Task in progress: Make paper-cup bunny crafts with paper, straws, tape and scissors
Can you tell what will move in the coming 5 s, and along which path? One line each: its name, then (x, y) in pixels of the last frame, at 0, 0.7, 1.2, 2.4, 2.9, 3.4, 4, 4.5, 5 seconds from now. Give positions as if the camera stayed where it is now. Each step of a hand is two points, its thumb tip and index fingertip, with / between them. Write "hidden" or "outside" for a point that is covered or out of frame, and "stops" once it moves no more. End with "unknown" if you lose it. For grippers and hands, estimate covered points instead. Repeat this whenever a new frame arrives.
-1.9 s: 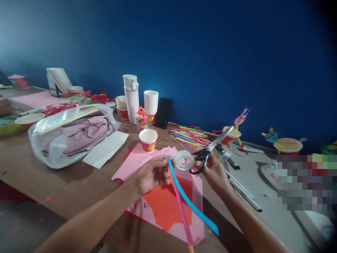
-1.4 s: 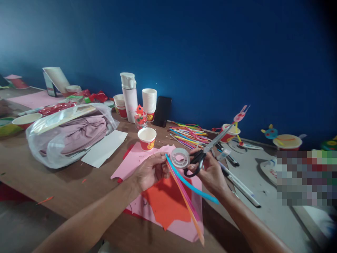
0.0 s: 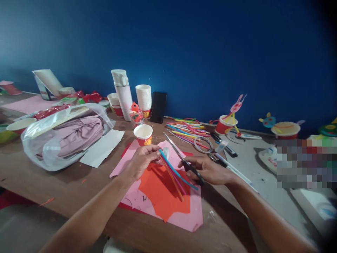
black-handled scissors: (183, 160) (187, 168) (189, 167) (179, 167) (178, 167) (180, 167) (179, 167) (180, 167) (189, 154)
small clear tape roll: (164, 153) (158, 159) (159, 158) hidden hidden hidden hidden hidden hidden
bunch of blue, pink and orange pipe cleaners: (173, 172) (171, 167) (173, 167) (173, 166) (173, 165) (174, 166) stops
right hand: (187, 173)/(180, 168) (197, 181)/(195, 179) (197, 179)/(197, 179) (180, 177)/(186, 179) (179, 177)/(188, 179) (182, 178)/(187, 179) (181, 177)/(189, 180) (184, 178)/(187, 179) (193, 161)/(189, 168)

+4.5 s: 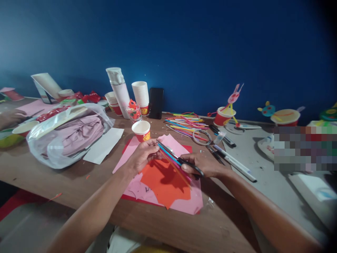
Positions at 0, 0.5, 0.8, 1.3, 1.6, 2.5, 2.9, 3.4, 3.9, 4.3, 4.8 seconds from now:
black-handled scissors: (178, 159) (186, 146) (190, 139) (187, 144) (185, 144) (181, 144) (182, 145) (184, 144) stops
small clear tape roll: hidden hidden (170, 152) (169, 153) (167, 156) (126, 135) stops
bunch of blue, pink and orange pipe cleaners: (173, 160) (173, 161) (150, 177) (149, 188) (144, 195) (100, 161) (150, 174) (191, 137) (183, 141) (182, 140) (179, 143)
left hand: (161, 148)/(162, 142) (157, 146)/(160, 143) (154, 148)/(157, 146) (172, 154)/(168, 158) (166, 156)/(160, 161) (126, 136)/(123, 136) (151, 138)/(152, 139) (170, 139)/(174, 140) (173, 161)/(172, 164) (175, 161)/(173, 167) (174, 166)/(169, 170)
right hand: (181, 168)/(184, 170) (189, 152)/(186, 159) (188, 145)/(189, 151) (186, 150)/(185, 153) (186, 151)/(186, 155) (185, 153)/(186, 145) (184, 150)/(183, 148) (183, 144)/(181, 149) (180, 147)/(181, 153) (176, 153)/(177, 158) (174, 156)/(179, 161)

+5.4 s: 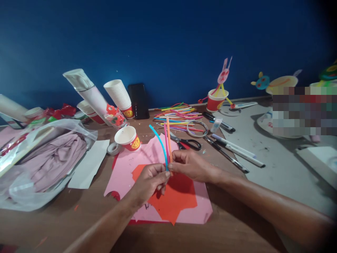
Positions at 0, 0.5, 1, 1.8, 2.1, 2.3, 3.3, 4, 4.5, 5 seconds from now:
bunch of blue, pink and orange pipe cleaners: (166, 145) (169, 143) (165, 146) (159, 154) (158, 152) (158, 152) (162, 204) (167, 196) (162, 191) (117, 180)
left hand: (171, 171)/(167, 179) (170, 171)/(168, 173) (171, 172)/(163, 180) (163, 162)/(162, 166) (163, 162)/(161, 165) (163, 163)/(161, 166) (159, 161)/(162, 175) (172, 175)/(167, 181) (164, 168)/(160, 178) (124, 153)/(126, 160)
right hand: (169, 167)/(176, 170) (168, 164)/(175, 166) (167, 168)/(174, 170) (164, 176)/(168, 179) (165, 181)/(169, 181) (166, 183)/(169, 182) (182, 177)/(179, 180) (169, 164)/(174, 169) (169, 156)/(174, 167) (171, 176)/(170, 164)

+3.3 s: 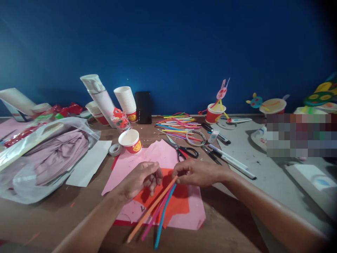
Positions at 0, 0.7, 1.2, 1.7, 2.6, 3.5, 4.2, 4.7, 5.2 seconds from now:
small clear tape roll: (115, 150) (115, 150) (115, 150) (115, 150) (115, 150) (113, 148) (112, 149) (115, 149) (126, 156)
bunch of blue, pink and orange pipe cleaners: (158, 207) (164, 200) (158, 194) (116, 180) hidden (113, 187) stops
orange paper sheet: (163, 195) (163, 195) (163, 195) (162, 193) (166, 184) (169, 204) (171, 161) (174, 174) (166, 191)
left hand: (160, 164)/(161, 178) (171, 179)/(165, 184) (164, 171)/(159, 181) (129, 154)/(129, 161) unknown
right hand: (180, 181)/(177, 184) (168, 168)/(173, 173) (169, 160)/(173, 172) (168, 180)/(168, 169) (175, 177)/(176, 167) (178, 190)/(174, 175) (181, 153)/(181, 155) (180, 154)/(183, 161) (176, 169)/(175, 172)

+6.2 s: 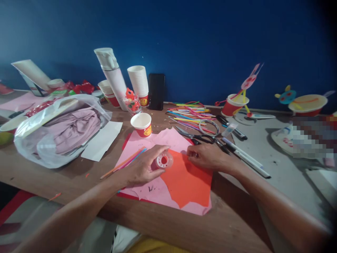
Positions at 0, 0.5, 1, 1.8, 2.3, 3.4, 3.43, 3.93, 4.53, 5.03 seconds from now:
orange paper sheet: (186, 177) (191, 185) (196, 189) stops
left hand: (163, 169)/(169, 148) (161, 167)/(165, 147) (165, 173)/(171, 153) (153, 168)/(162, 161) (176, 225)/(177, 177) unknown
right hand: (190, 156)/(192, 159) (194, 159)/(194, 163) (194, 160)/(193, 163) (194, 160)/(191, 160) (193, 161)/(191, 161) (191, 158)/(184, 154) (192, 158)/(184, 154) (192, 156)/(187, 157) (188, 158)/(184, 159) (174, 170)/(166, 160)

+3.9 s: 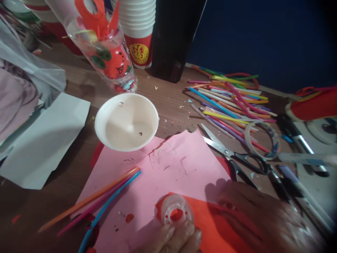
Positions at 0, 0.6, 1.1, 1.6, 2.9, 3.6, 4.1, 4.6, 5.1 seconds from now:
small clear tape roll: (176, 214) (176, 214) outside (178, 239) (178, 222) (177, 226) (178, 217) stops
right hand: (230, 206)/(216, 198) (225, 214)/(212, 205) outside/(187, 248) outside outside/(179, 249) outside outside (240, 204)/(233, 198) (219, 210)/(208, 204)

